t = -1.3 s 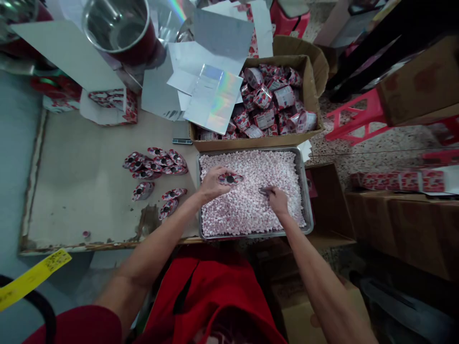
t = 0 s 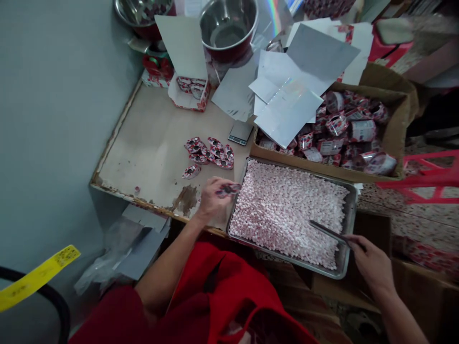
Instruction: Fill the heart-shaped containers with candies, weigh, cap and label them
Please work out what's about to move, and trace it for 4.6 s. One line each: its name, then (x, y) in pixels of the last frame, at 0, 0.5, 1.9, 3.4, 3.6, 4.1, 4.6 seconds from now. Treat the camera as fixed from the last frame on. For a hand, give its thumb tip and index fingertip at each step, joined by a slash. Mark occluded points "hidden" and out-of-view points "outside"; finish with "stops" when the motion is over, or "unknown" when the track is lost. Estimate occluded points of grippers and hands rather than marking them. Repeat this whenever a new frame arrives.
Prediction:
narrow metal scoop: (330, 232) (310, 219) (325, 201) (318, 204) (348, 231) (307, 221) (304, 221)
pink patterned candy container: (228, 189) (193, 187) stops
pink patterned candy container: hidden hidden (301, 194) (288, 196) (226, 184) (177, 185) (182, 185)
left hand: (227, 196)/(231, 185) (205, 185)/(200, 178) (293, 201)/(298, 193) (285, 202)/(285, 194) (231, 189)/(222, 181) (184, 188)/(174, 184) (314, 150)/(323, 149)
right hand: (353, 242)/(348, 240) (311, 217)/(307, 218) (351, 206)/(337, 204) (350, 212)/(337, 210) (370, 242)/(362, 239) (308, 220)/(304, 219) (321, 227)/(313, 225)

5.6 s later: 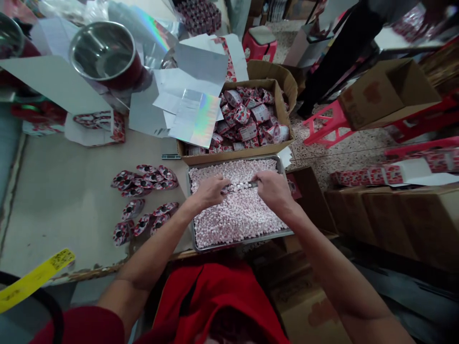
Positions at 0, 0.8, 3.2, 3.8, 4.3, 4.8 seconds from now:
narrow metal scoop: (242, 185) (258, 193) (252, 198) (246, 186) (263, 193) (248, 192)
pink patterned candy container: (225, 189) (219, 185) (179, 225) stops
pink patterned candy container: hidden hidden hidden (225, 189) (215, 190) (221, 188)
right hand: (260, 182)/(252, 183) (257, 195)/(253, 196) (266, 199)/(261, 200) (262, 183)/(254, 185) (273, 192)/(268, 192) (262, 194)/(259, 194)

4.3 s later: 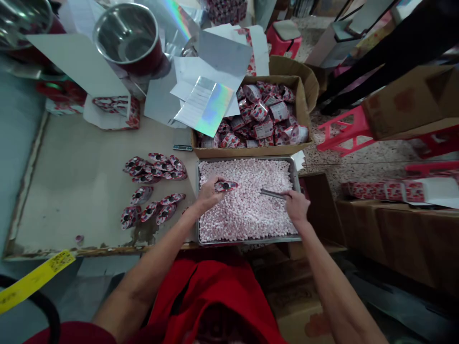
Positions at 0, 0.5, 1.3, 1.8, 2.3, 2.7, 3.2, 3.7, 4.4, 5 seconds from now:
narrow metal scoop: (274, 194) (259, 191) (284, 203) (268, 205) (261, 205) (254, 205) (271, 217) (259, 205) (250, 194) (263, 195)
pink patterned candy container: (225, 185) (231, 185) (217, 201) (109, 223) (116, 223) (117, 219) stops
pink patterned candy container: hidden hidden hidden hidden hidden hidden (266, 111) (222, 180) (232, 196) (220, 187)
left hand: (228, 192)/(227, 184) (226, 190)/(230, 184) (211, 209)/(210, 199) (111, 226)/(98, 229) (118, 233)/(112, 232) (237, 153)/(240, 146) (271, 131)/(268, 121) (228, 185)/(226, 176) (232, 198)/(236, 192) (224, 195)/(224, 186)
right hand: (285, 194)/(279, 194) (274, 195)/(270, 195) (298, 204)/(295, 205) (265, 204)/(265, 202) unknown

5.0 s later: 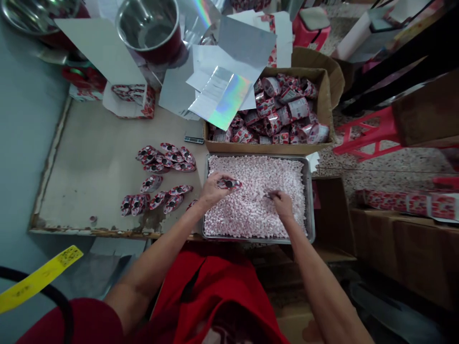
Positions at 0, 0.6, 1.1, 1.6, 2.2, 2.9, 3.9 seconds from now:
narrow metal scoop: (270, 195) (261, 194) (291, 204) (270, 201) (261, 197) (269, 187) (267, 194)
pink patterned candy container: (229, 183) (243, 191) (232, 188) (107, 172) (114, 175) (123, 179) (123, 179)
pink patterned candy container: hidden hidden hidden hidden hidden (243, 182) (232, 180)
left hand: (232, 191)/(232, 182) (242, 195)/(247, 190) (234, 194)/(233, 185) (114, 172)/(112, 164) (246, 138)/(251, 134) (246, 186)/(254, 180) (228, 187)/(235, 178)
right hand: (270, 195)/(266, 196) (278, 195)/(269, 194) (310, 212)/(307, 210) (274, 202)/(272, 203) (274, 198)/(269, 199) (292, 190)/(282, 190) (268, 196)/(264, 195)

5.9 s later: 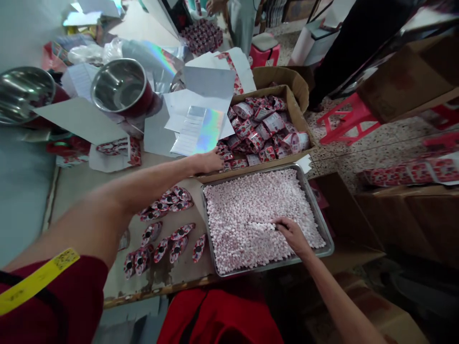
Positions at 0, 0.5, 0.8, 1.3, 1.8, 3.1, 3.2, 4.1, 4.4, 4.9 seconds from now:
narrow metal scoop: (264, 226) (275, 211) (266, 214) (286, 213) (269, 213) (311, 229) (301, 230) (219, 267) (190, 280) (177, 282)
pink patterned candy container: (223, 156) (224, 188) (238, 213) (249, 212) (236, 206) (254, 215) (252, 212) (192, 267) (165, 297) (148, 272)
left hand: (220, 161)/(225, 161) (229, 199)/(220, 183) (245, 225)/(236, 210) (250, 223)/(247, 209) (236, 213)/(235, 203) (252, 223)/(251, 212) (255, 219)/(249, 208) (200, 275)/(188, 265) (164, 305)/(164, 291) (147, 279)/(153, 266)
right hand: (276, 225)/(272, 226) (292, 213)/(287, 212) (286, 210)/(277, 211) (311, 215)/(300, 214) (279, 212)/(275, 213) (334, 231)/(324, 228) (323, 233)/(314, 231) unknown

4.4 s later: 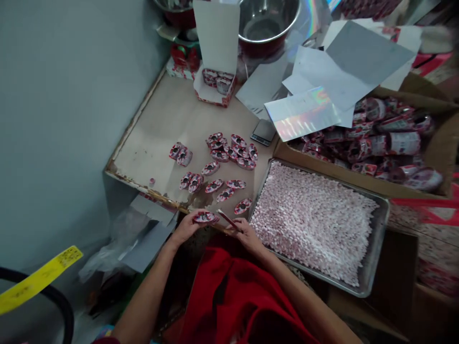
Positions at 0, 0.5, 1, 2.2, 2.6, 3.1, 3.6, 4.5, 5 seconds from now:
narrow metal scoop: (229, 221) (212, 215) (211, 189) (345, 242) (324, 225) (343, 227) (347, 218) (331, 223) (348, 224)
pink patterned candy container: (214, 186) (214, 186) (218, 167) hidden hidden hidden hidden hidden hidden
pink patterned candy container: (242, 206) (238, 198) (241, 182) hidden hidden hidden hidden hidden hidden
pink patterned candy container: (205, 218) (197, 192) (203, 170) hidden hidden hidden hidden hidden hidden
pink patterned candy container: hidden hidden hidden hidden (374, 136) (318, 192) (318, 206) (302, 206) (312, 211)
pink patterned candy container: (235, 183) (235, 183) (241, 173) hidden hidden hidden hidden hidden hidden
pink patterned candy container: (225, 195) (224, 193) (225, 175) hidden hidden hidden hidden hidden hidden
left hand: (204, 223)/(205, 214) (196, 197)/(202, 191) (198, 175)/(206, 170) (356, 149)/(351, 139) (381, 141)/(361, 131) (313, 199)/(317, 192) (312, 208)/(316, 207) (297, 211)/(301, 205) (305, 217)/(312, 210)
right hand: (232, 233)/(225, 231) (227, 215)/(212, 208) (225, 195)/(212, 185) (365, 255)/(352, 249) (324, 226)/(317, 220) (361, 241)/(349, 239) (369, 228)/(357, 227) (346, 234)/(333, 229) (376, 236)/(362, 236)

